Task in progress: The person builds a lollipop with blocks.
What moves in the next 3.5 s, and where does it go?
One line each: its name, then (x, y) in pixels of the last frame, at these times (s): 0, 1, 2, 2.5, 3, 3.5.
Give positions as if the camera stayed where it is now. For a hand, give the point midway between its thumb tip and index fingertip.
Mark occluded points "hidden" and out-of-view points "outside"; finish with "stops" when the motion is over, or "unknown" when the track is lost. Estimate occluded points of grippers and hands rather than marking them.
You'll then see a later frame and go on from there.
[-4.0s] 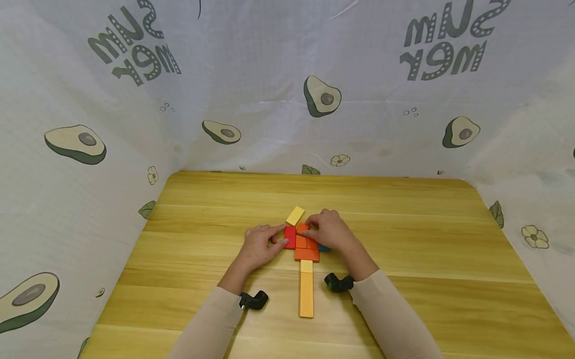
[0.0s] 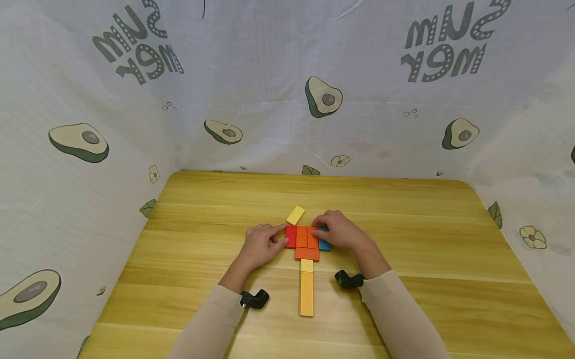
yellow rectangular block: (296, 214) (296, 214) (296, 215) (299, 213) (309, 221) (307, 220)
right hand: (323, 233) (335, 235) (309, 213) (316, 216) (325, 221) (320, 221)

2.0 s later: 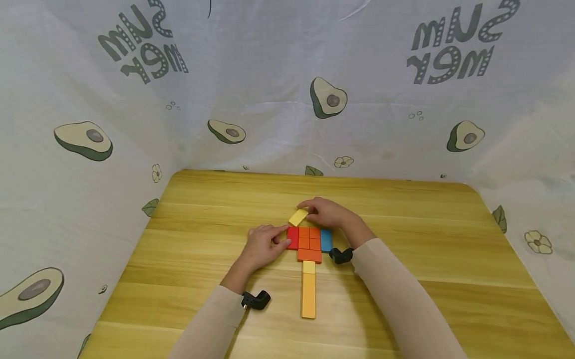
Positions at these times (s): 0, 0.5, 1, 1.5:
yellow rectangular block: (298, 216) (302, 214) (312, 223) (309, 222)
right hand: (312, 214) (319, 218) (328, 223) (323, 223)

